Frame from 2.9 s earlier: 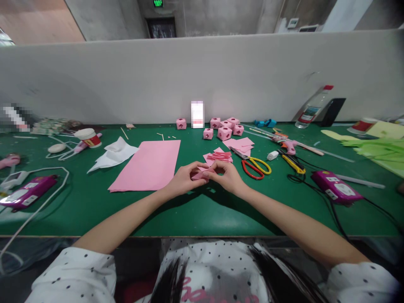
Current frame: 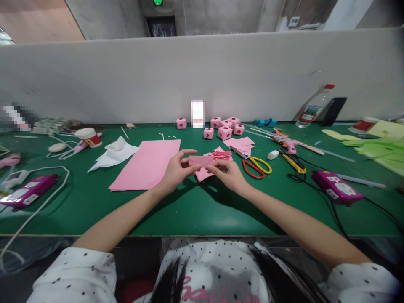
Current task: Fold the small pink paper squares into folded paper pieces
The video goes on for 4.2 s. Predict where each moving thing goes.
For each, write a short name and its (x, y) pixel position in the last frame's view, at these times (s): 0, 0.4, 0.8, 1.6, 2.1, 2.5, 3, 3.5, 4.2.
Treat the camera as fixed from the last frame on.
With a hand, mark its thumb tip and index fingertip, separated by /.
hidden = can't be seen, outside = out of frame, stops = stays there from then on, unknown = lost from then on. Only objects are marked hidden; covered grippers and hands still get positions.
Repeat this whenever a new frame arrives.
small pink paper square: (201, 161) (206, 167) (207, 167) (210, 168) (210, 170) (209, 165) (207, 167) (203, 161) (215, 155)
left hand: (203, 166)/(197, 153) (206, 172)/(201, 158) (206, 172)/(201, 162) (204, 169)/(201, 162) (204, 173)/(204, 164) (204, 170)/(202, 163) (203, 172)/(203, 161) (201, 168)/(199, 159) (197, 164)/(195, 155)
right hand: (207, 167)/(207, 172) (205, 171)/(209, 175) (205, 171)/(212, 177) (207, 173)/(213, 177) (208, 175)/(214, 178) (212, 169)/(218, 172) (209, 173)/(211, 174) (218, 160)/(220, 162) (217, 158)/(223, 163)

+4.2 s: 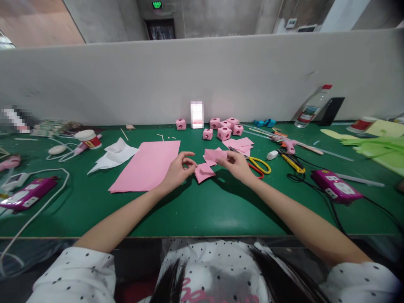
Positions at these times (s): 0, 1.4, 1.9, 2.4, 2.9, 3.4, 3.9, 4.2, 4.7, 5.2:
small pink paper square: (205, 172) (205, 172) (204, 167) (203, 167) (201, 168) (201, 160) (203, 164) (204, 164) (207, 162) (205, 165)
left hand: (197, 165)/(194, 156) (205, 183)/(208, 170) (200, 173)/(205, 165) (201, 173)/(202, 164) (196, 165)/(195, 158) (193, 159)/(190, 151) (201, 166)/(199, 158) (199, 166)/(198, 157) (198, 161)/(200, 164) (200, 164)/(200, 166)
right hand: (217, 158)/(222, 164) (229, 154)/(222, 152) (221, 160)/(218, 152) (213, 168)/(208, 162) (212, 165)/(209, 163) (205, 170)/(205, 168) (204, 168)/(204, 166) (205, 166)/(205, 168) (209, 164)/(209, 166) (206, 168)/(207, 168)

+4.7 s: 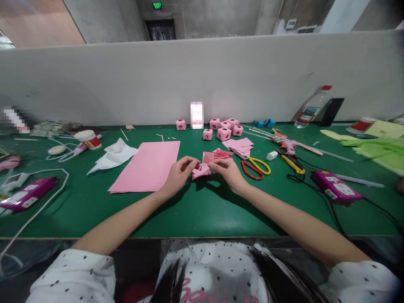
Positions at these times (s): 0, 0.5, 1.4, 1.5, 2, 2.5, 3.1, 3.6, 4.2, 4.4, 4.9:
small pink paper square: (206, 162) (205, 165) (206, 174) (206, 174) (206, 174) (206, 176) (205, 178) (203, 176) (204, 174) stops
left hand: (197, 161)/(200, 164) (200, 164)/(200, 167) (206, 173)/(203, 174) (206, 174)/(203, 174) (206, 173)/(203, 174) (204, 172)/(203, 172) (204, 172)/(202, 175) (202, 169)/(198, 172) (201, 166)/(199, 169) (201, 167)/(199, 169) (203, 170)/(198, 174)
right hand: (208, 165)/(208, 166) (206, 168)/(207, 169) (204, 168)/(205, 169) (204, 169)/(205, 169) (204, 168)/(205, 169) (203, 171)/(206, 174) (205, 169)/(205, 174) (202, 174)/(207, 177) stops

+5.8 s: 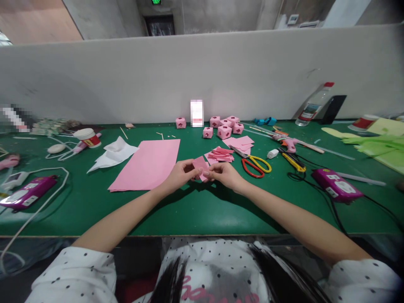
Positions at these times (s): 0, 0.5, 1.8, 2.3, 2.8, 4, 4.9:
small pink paper square: (202, 167) (201, 165) (205, 171) (205, 171) (203, 171) (204, 170) (221, 150)
left hand: (204, 170)/(202, 171) (207, 176)/(206, 177) (203, 172)/(201, 177) (202, 171)/(198, 177) (205, 174)/(203, 177) (201, 176)/(199, 179) (196, 169)/(197, 172)
right hand: (203, 175)/(205, 176) (205, 169)/(204, 172) (213, 170)/(213, 171) (217, 166)/(218, 168) (208, 176)/(207, 177) (205, 176)/(204, 178) (227, 148)/(226, 148)

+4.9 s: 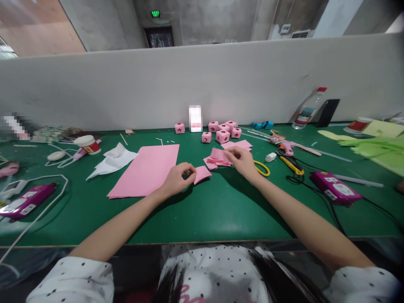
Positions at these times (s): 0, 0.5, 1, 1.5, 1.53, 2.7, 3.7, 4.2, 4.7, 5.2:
small pink paper square: (202, 173) (202, 173) (200, 170) (200, 170) (200, 170) (198, 164) (201, 168) (202, 173) (203, 172) (201, 164)
left hand: (195, 174)/(196, 177) (201, 181)/(203, 175) (197, 174)/(199, 176) (198, 174)/(199, 176) (198, 174)/(199, 176) (194, 165)/(194, 165) (199, 170)/(198, 167) (199, 169)/(197, 163) (203, 174)/(203, 172) (195, 166)/(194, 161)
right hand: (225, 152)/(224, 153) (233, 151)/(230, 149) (235, 152)/(229, 149) (228, 155)/(228, 154) (228, 155)/(228, 154) (206, 170)/(204, 169) (204, 171)/(203, 164) (205, 177)/(202, 169) (207, 176)/(205, 178) (210, 169)/(209, 163)

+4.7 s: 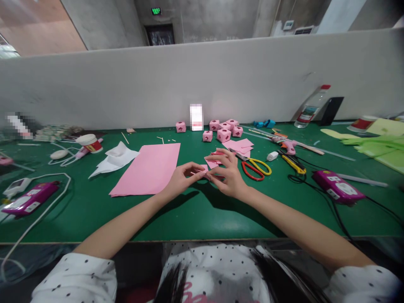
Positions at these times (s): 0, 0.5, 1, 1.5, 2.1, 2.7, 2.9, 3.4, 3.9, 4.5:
small pink paper square: (205, 171) (202, 163) (201, 165) (201, 168) (203, 165) (201, 170) (202, 171) (203, 171) (199, 165) (199, 166)
left hand: (204, 173)/(204, 171) (196, 165)/(195, 160) (198, 166)/(193, 163) (202, 171)/(199, 164) (204, 171)/(202, 168) (198, 168)/(196, 173) (199, 169)/(197, 174) (200, 170)/(198, 172) (199, 168)/(195, 165) (203, 174)/(195, 171)
right hand: (208, 175)/(206, 177) (211, 167)/(210, 162) (211, 167)/(207, 164) (205, 170)/(202, 167) (209, 167)/(206, 166) (204, 179)/(201, 163) (204, 180)/(200, 166) (204, 178)/(202, 164) (210, 169)/(208, 164) (201, 174)/(201, 161)

